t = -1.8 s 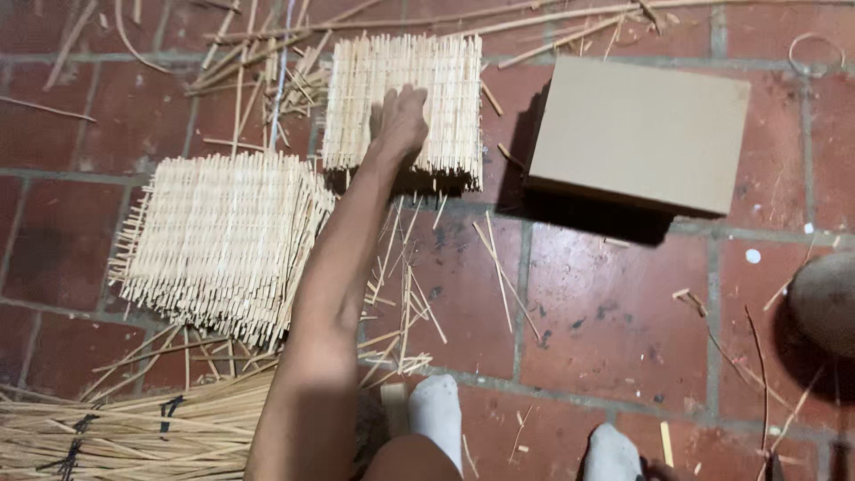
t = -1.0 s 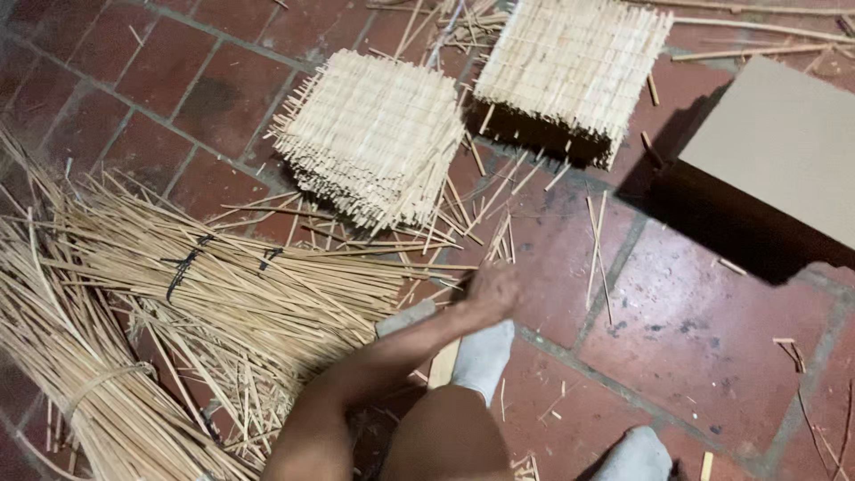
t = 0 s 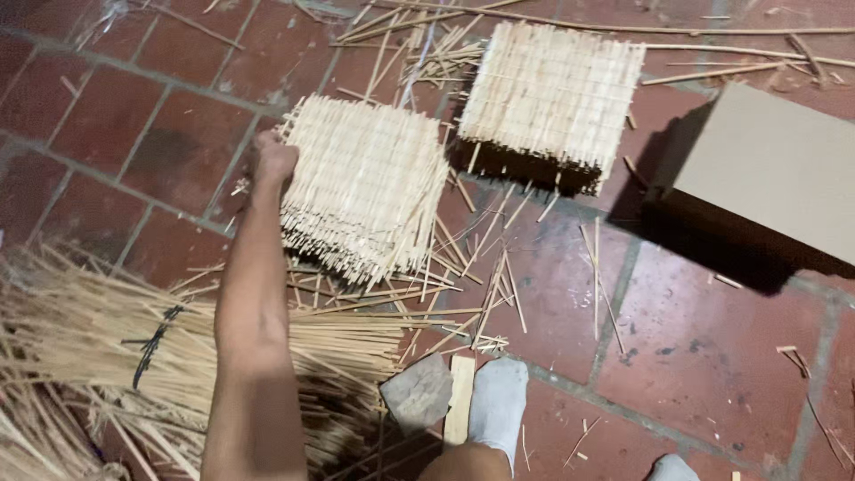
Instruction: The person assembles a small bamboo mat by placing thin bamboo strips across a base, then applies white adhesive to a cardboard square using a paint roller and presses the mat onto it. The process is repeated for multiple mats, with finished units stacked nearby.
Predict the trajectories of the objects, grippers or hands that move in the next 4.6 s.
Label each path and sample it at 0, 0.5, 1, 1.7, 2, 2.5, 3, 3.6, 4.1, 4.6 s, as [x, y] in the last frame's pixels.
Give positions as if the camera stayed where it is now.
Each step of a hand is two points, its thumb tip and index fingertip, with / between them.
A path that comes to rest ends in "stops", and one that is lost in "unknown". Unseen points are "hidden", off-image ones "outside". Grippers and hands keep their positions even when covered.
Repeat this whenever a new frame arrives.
woven bamboo mat: [358, 171] [357, 164] [370, 137] [660, 413] [637, 378] [639, 397] [643, 403] [644, 403] [653, 402] [655, 401]
short flat bamboo stick tool: outside outside outside outside outside outside outside [723, 415] [656, 313] [650, 308]
left hand: [294, 148]/[291, 140] [273, 126]/[269, 107] [350, 93]/[346, 90] [607, 379]/[618, 374] [552, 359]/[569, 355] [571, 372]/[575, 346] [601, 323]/[601, 327] [576, 314]/[578, 302] [584, 308]/[586, 299] [594, 319]/[600, 310]

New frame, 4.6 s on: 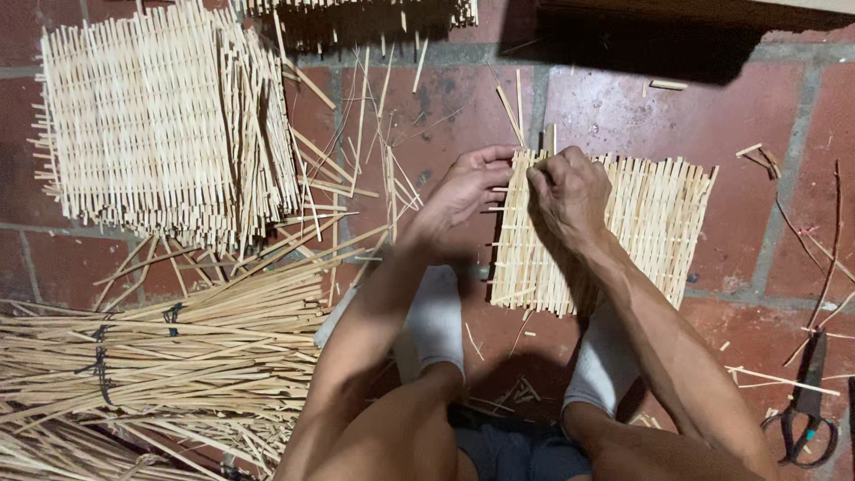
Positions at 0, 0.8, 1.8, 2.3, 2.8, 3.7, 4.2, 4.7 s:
woven bamboo mat: [600, 232] [593, 235] [590, 239] [590, 238] [590, 239] stops
short flat bamboo stick tool: [550, 144] [594, 146] [634, 169] [641, 187] [636, 192] [773, 216] [732, 202] [720, 200]
left hand: [511, 171]/[520, 157] [482, 157]/[497, 149] [509, 202]/[500, 157] [509, 205]/[502, 157] [508, 205]/[502, 162] [513, 216]/[509, 175] [589, 280]/[605, 211] [591, 277]/[595, 216]
right hand: [530, 169]/[541, 172] [571, 161]/[614, 112] [631, 173]/[632, 142] [627, 175]/[617, 169] [617, 179]/[609, 174] [723, 186]/[715, 181] [686, 190]/[680, 183] [682, 187]/[674, 182]

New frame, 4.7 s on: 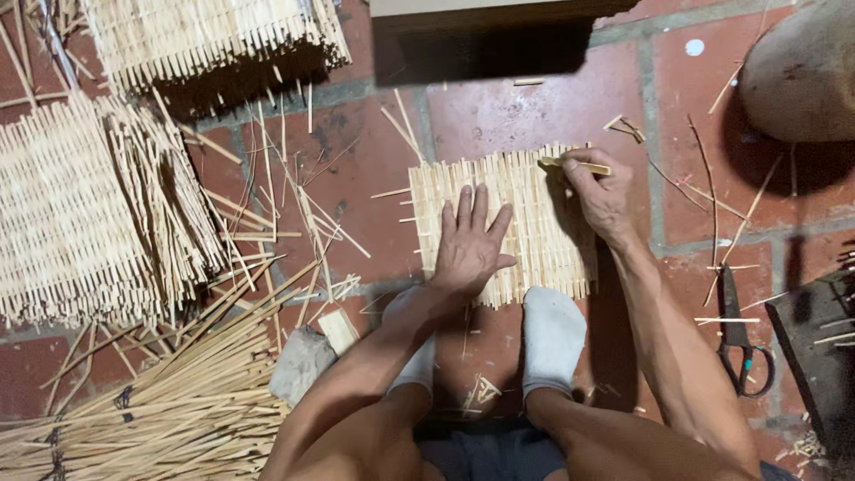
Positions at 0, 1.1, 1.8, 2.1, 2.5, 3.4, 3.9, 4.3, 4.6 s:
short flat bamboo stick tool: [574, 166] [537, 166] [487, 186] [587, 262] [597, 291] [523, 332] [529, 327] [508, 327] [505, 329]
left hand: [518, 261]/[507, 204] [519, 268]/[513, 216] [503, 276]/[489, 231] [486, 275]/[488, 229] [514, 275]/[525, 234] [469, 265]/[494, 240] [471, 259]/[495, 236] [480, 255]/[502, 233] [480, 249]/[504, 230]
right hand: [571, 162]/[565, 159] [531, 159]/[527, 158] [476, 181]/[472, 174] [589, 266]/[585, 257] [613, 296]/[609, 283] [530, 347]/[533, 343] [530, 334]/[536, 334] [516, 342]/[515, 330] [512, 343]/[515, 338]

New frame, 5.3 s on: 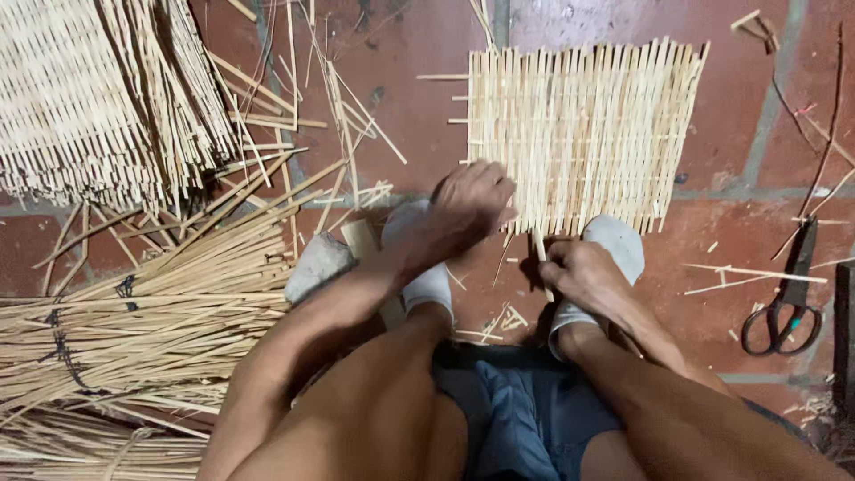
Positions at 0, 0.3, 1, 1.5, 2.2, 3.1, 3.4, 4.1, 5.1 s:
woven bamboo mat: [581, 138] [579, 141] [576, 139] [575, 138] [580, 136] [572, 138] [572, 137] [564, 140] [551, 142]
short flat bamboo stick tool: [542, 262] [530, 255] [529, 254] [530, 260] [499, 251] [523, 253] [512, 248] [536, 263] [651, 272]
left hand: [511, 208]/[505, 196] [494, 217]/[493, 213] [493, 213]/[492, 215] [442, 215]/[450, 203] [472, 196]/[489, 166] [466, 202]/[485, 174] [463, 199]/[482, 174] [449, 193]/[464, 184] [443, 193]/[443, 200]
right hand: [543, 267]/[545, 269] [533, 262]/[537, 262] [533, 261]/[537, 261] [530, 261]/[534, 266] [503, 255]/[508, 260] [526, 258]/[532, 256] [517, 253]/[522, 254] [537, 266]/[544, 267] [644, 265]/[640, 279]

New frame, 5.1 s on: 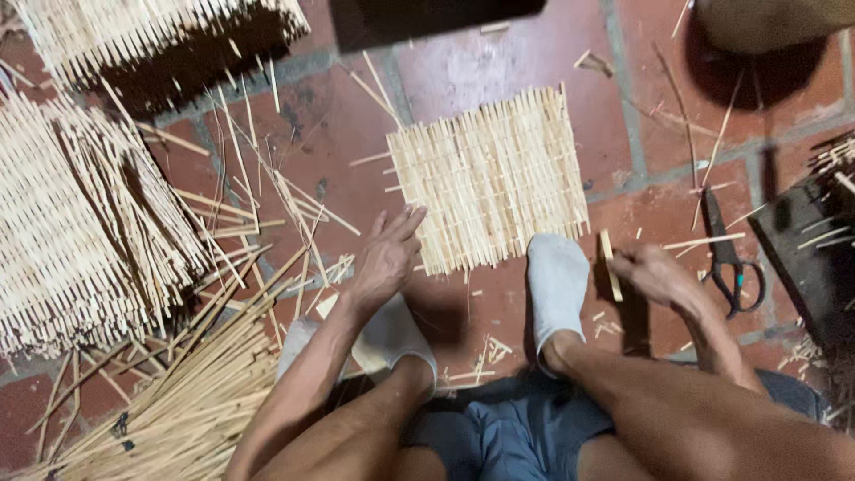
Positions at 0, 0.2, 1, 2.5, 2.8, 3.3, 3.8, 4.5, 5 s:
left hand: [410, 246]/[413, 253] [414, 251]/[419, 243] [478, 235]/[484, 209] [572, 214]/[576, 175] [573, 212]/[576, 178] [578, 209]/[574, 180] [578, 207]/[580, 170] [576, 211]/[582, 170] [569, 209]/[579, 163]
right hand: [606, 262]/[609, 276] [619, 270]/[632, 278] [576, 217]/[582, 214] [590, 227]/[618, 213] [569, 109]/[571, 107] [568, 106]/[577, 104] [562, 94]/[572, 99] [561, 78]/[580, 72] outside

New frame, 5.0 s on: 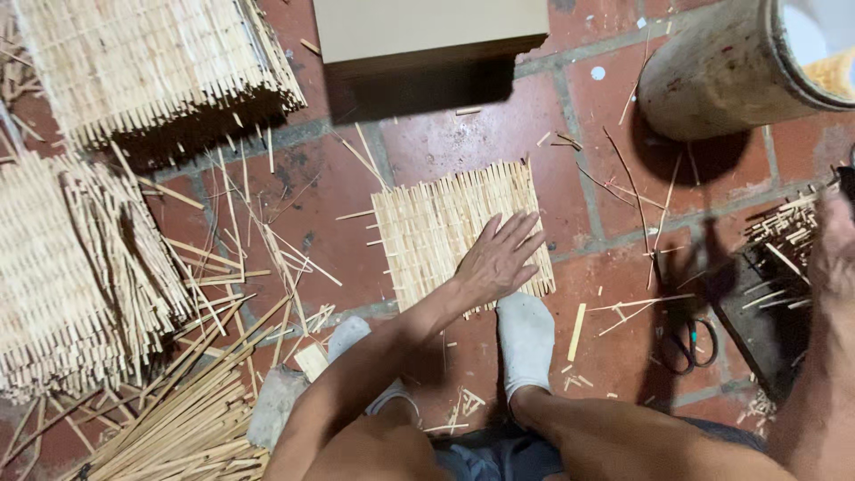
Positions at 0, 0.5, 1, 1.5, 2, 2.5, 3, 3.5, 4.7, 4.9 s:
paint roller with black handle: [839, 100] outside [814, 24] outside [846, 41] outside outside outside outside outside
left hand: [536, 271]/[543, 230] [408, 343]/[413, 325] [407, 344]/[401, 338] [409, 341]/[398, 338] [410, 339]/[398, 333] [412, 343]/[397, 340] [415, 344]/[398, 345] [417, 347]/[400, 346] [425, 346]/[405, 347] [426, 346]/[404, 347]
right hand: [786, 201]/[807, 187] [832, 155]/outside [849, 67]/outside outside [844, 122]/[809, 126] outside outside outside/[844, 134] outside outside

